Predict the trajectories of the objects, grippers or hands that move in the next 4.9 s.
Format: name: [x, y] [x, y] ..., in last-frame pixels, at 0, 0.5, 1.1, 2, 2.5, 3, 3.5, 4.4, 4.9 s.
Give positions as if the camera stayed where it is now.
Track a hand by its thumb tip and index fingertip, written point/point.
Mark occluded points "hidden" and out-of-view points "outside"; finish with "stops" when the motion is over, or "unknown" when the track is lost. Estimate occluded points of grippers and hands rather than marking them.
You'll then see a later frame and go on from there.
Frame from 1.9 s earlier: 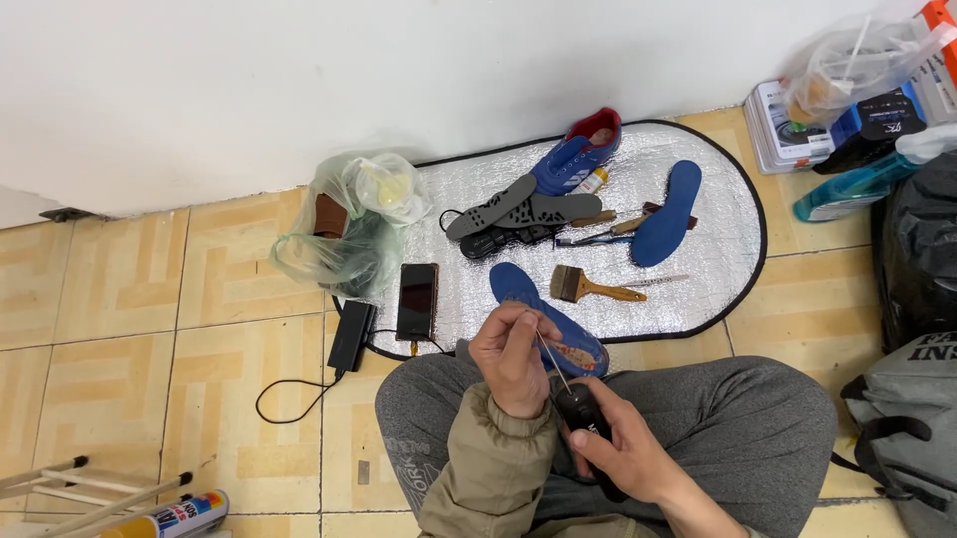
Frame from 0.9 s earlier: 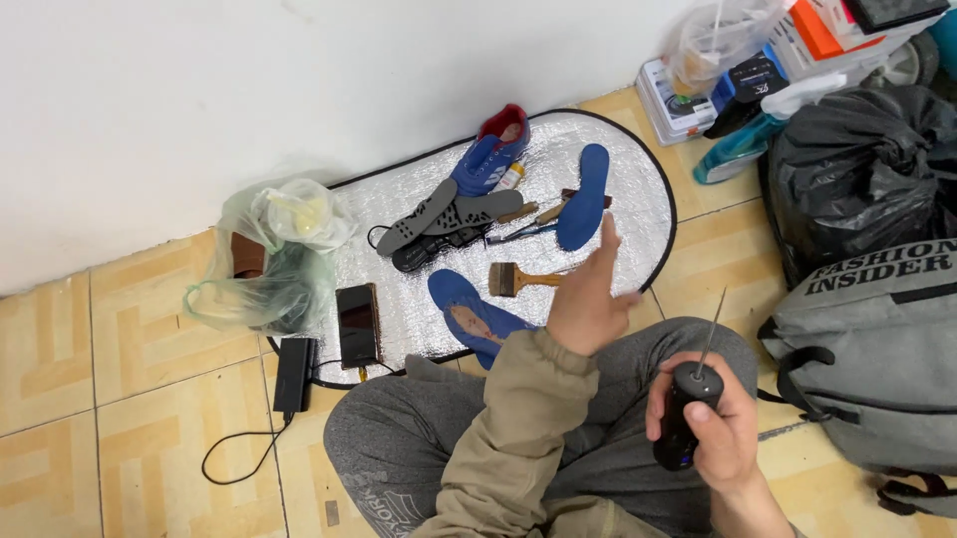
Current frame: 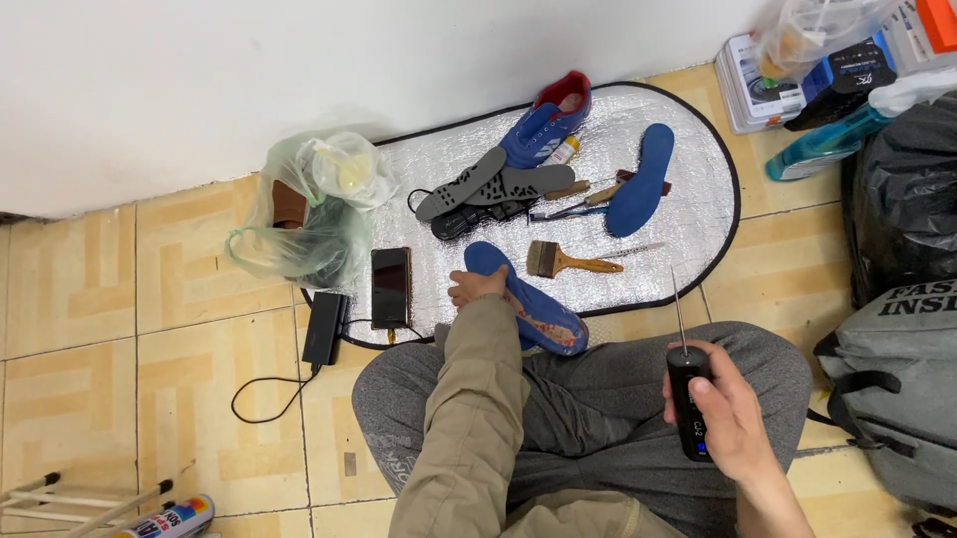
black electric tool with long metal tip: [689, 386] [677, 387] [598, 353] [558, 343] [552, 340] [554, 339] [553, 340] [563, 338] [555, 351]
blue shoe with stripped sole: [543, 317] [565, 311] [563, 202] [508, 208] [515, 213] [520, 216] [523, 218] [497, 203] [493, 201]
left hand: [504, 269]/[463, 278] [535, 287]/[495, 283] [508, 273]/[501, 238] [487, 284]/[476, 238] [490, 288]/[482, 242] [489, 290]/[481, 245] [489, 290]/[482, 245] [482, 294]/[482, 249] [473, 308]/[482, 250]
right hand: [696, 382]/[673, 349] [675, 378]/[660, 351] [595, 374]/[596, 327] [554, 360]/[559, 317] [548, 359]/[553, 313] [552, 357]/[557, 312] [547, 355]/[554, 314] [558, 352]/[568, 310] [553, 368]/[558, 323]

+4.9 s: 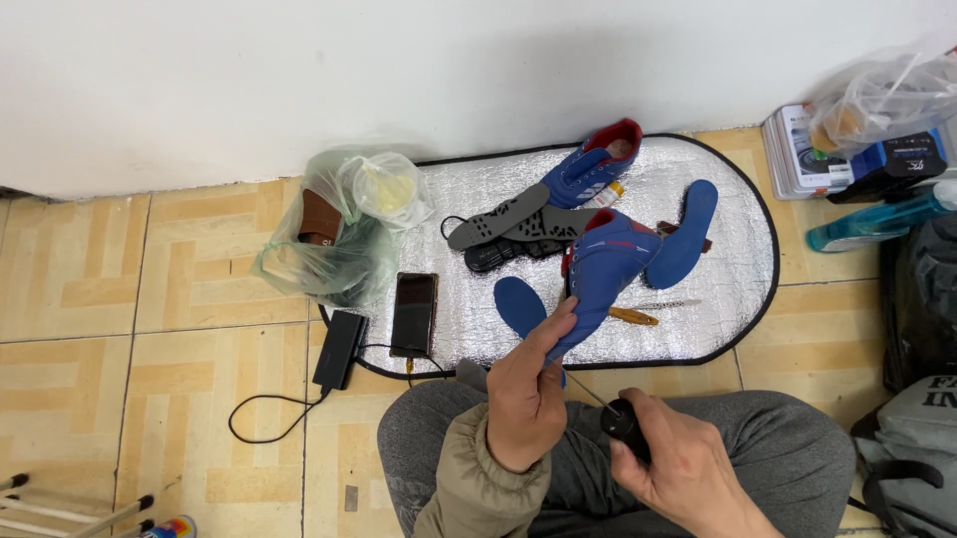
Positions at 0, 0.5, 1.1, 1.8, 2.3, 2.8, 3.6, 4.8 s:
black electric tool with long metal tip: [622, 423] [631, 415] [630, 420] [653, 412] [693, 392] [718, 390] [713, 397] [727, 402]
blue shoe with stripped sole: [601, 273] [603, 272] [601, 269] [619, 299] [572, 414] [566, 419] [569, 429] [566, 415]
left hand: [550, 375]/[573, 318] [554, 374]/[575, 319] [555, 371]/[574, 319] [562, 352]/[553, 331] [561, 362]/[561, 321] [567, 370]/[571, 335] [568, 378]/[576, 345] [575, 374]/[583, 340]
right hand: [618, 440]/[626, 393] [623, 433]/[634, 388] [624, 440]/[633, 393] [650, 429]/[647, 388] [700, 423]/[689, 357] [731, 414]/[721, 353] [727, 424]/[711, 361] [746, 424]/[728, 366]

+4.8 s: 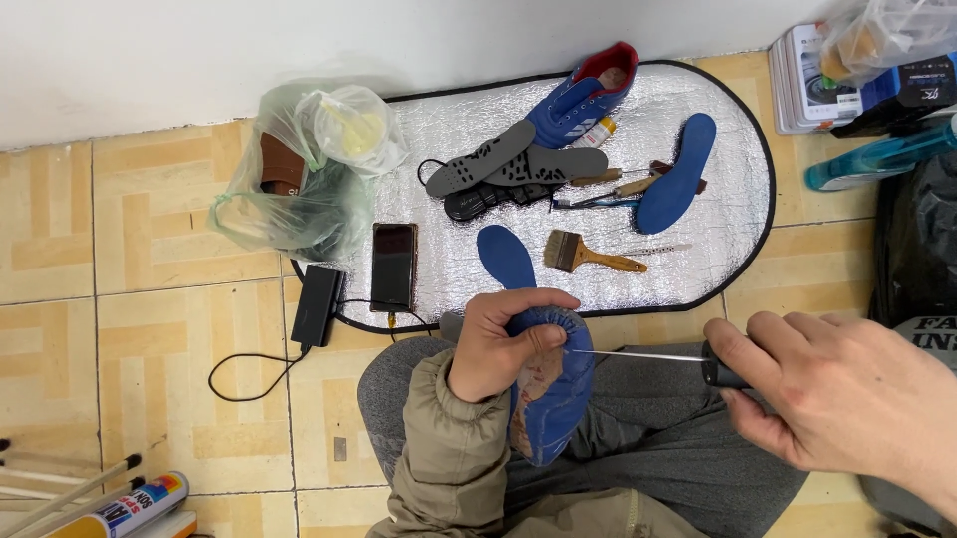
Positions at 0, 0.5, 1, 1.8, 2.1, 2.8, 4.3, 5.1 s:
black electric tool with long metal tip: [721, 365] [699, 399] [645, 344] [573, 362] [581, 362] [575, 365] [569, 361] [612, 344]
blue shoe with stripped sole: [552, 384] [548, 377] [573, 280] [596, 262] [588, 257] [582, 254] [587, 259] [569, 264]
left hand: [561, 340]/[570, 304] [555, 325]/[560, 294] [494, 280]/[487, 267] [507, 314]/[512, 255] [504, 317]/[506, 261] [501, 318]/[502, 269] [486, 319]/[485, 261] [474, 320]/[466, 268]
right hand: [740, 387]/[724, 327] [719, 417]/[700, 364] [641, 364]/[642, 318] [570, 383]/[580, 334] [579, 383]/[589, 331] [574, 385]/[580, 336] [562, 379]/[573, 335] [607, 361]/[615, 329]

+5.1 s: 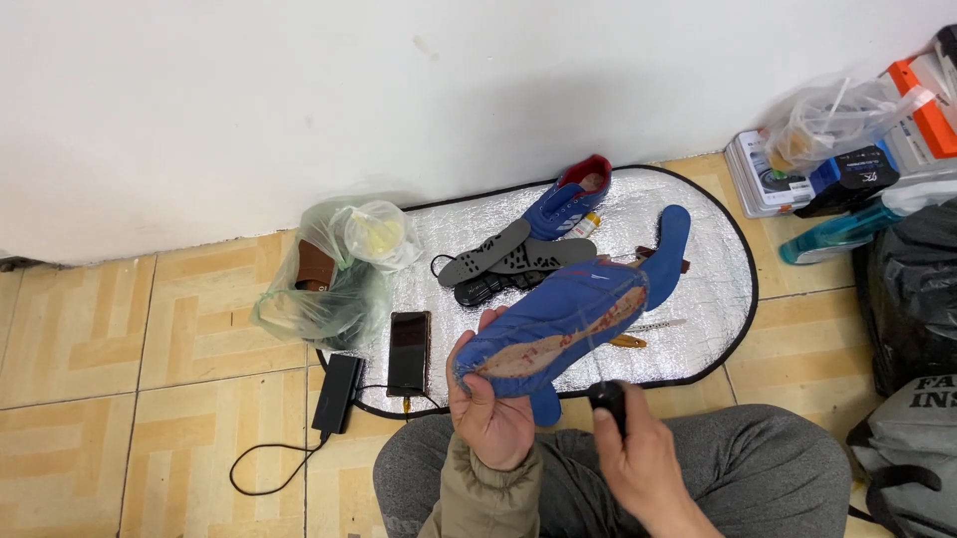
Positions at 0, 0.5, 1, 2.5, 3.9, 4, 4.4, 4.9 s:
black electric tool with long metal tip: [607, 402] [666, 399] [674, 395] [645, 395] [672, 388] [667, 397] [677, 393] [679, 391]
blue shoe with stripped sole: [553, 327] [544, 360] [519, 308] [517, 298] [559, 326] [559, 329] [568, 330] [559, 328]
left hand: [475, 379]/[467, 335] [514, 361]/[491, 312] [508, 340]/[524, 286] [488, 314]/[512, 274] [504, 307]/[545, 308] [504, 308]/[548, 307] [524, 315]/[571, 318] [511, 310]/[555, 302]
right hand: [604, 418]/[609, 388] [650, 390]/[643, 360] [683, 415]/[663, 369] [658, 419]/[634, 365] [687, 407]/[673, 353] [683, 421]/[661, 364] [693, 418]/[675, 359] [701, 416]/[678, 364]

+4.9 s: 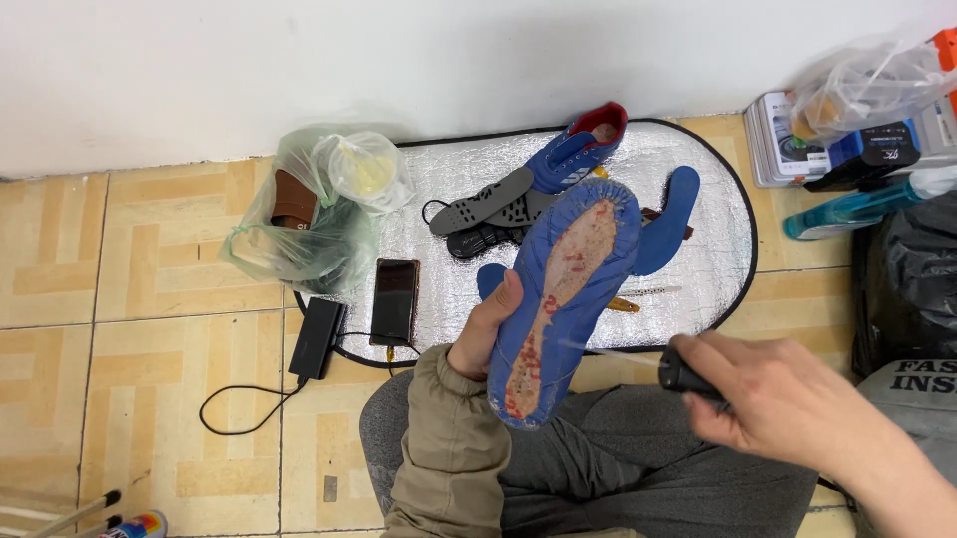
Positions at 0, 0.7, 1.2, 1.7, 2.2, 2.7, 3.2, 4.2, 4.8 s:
black electric tool with long metal tip: [682, 372] [704, 326] [688, 343] [692, 368] [675, 373] [686, 370] [682, 365] [698, 334] [688, 339]
blue shoe with stripped sole: [561, 299] [556, 299] [553, 302] [548, 307] [551, 320] [559, 330] [573, 329] stops
left hand: [512, 277]/[558, 271] [508, 277]/[559, 270] [502, 282]/[552, 278] [498, 289]/[547, 278] [511, 316]/[546, 289] [529, 330]/[568, 262] [502, 320]/[572, 307] [513, 311]/[577, 313] [514, 314]/[568, 326]
right hand: [702, 399]/[683, 345] [709, 344]/[719, 297] [688, 363]/[696, 313] [697, 389]/[696, 332] [676, 394]/[677, 339] [691, 382]/[693, 335] [688, 381]/[688, 330] [698, 353]/[701, 301] [692, 353]/[701, 305]

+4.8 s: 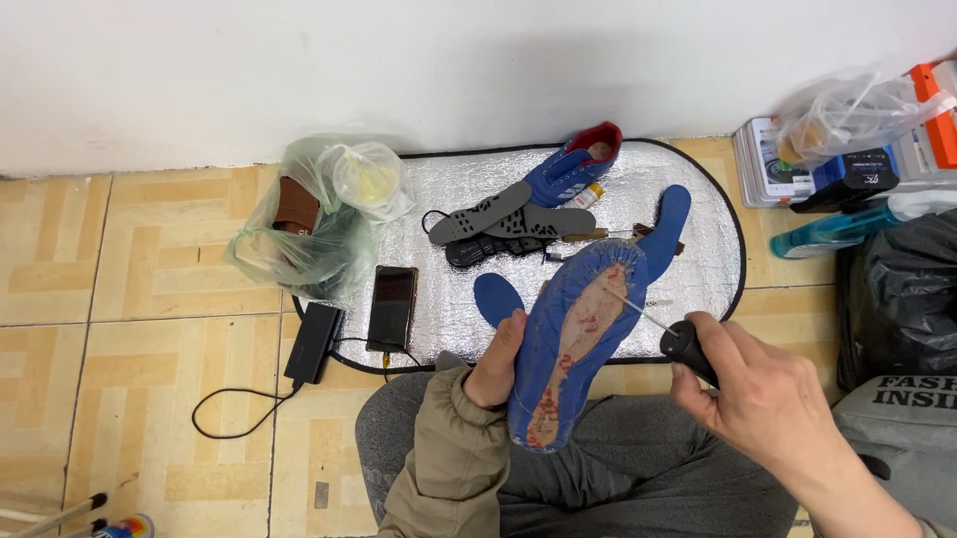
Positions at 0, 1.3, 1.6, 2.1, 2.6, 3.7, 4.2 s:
black electric tool with long metal tip: [685, 345] [673, 347] [665, 348] [636, 350] [639, 363] [586, 427] [576, 429]
left hand: [516, 319]/[569, 332] [519, 325]/[553, 354] [516, 322]/[561, 339] [521, 325]/[561, 359] [554, 361]/[572, 313] [491, 361]/[532, 278] [499, 354]/[528, 279]
right hand: [688, 359]/[697, 312] [677, 364]/[684, 315] [665, 367]/[672, 319] [632, 364]/[640, 321] [637, 375]/[626, 336] [590, 450]/[591, 395] [579, 451]/[579, 401]

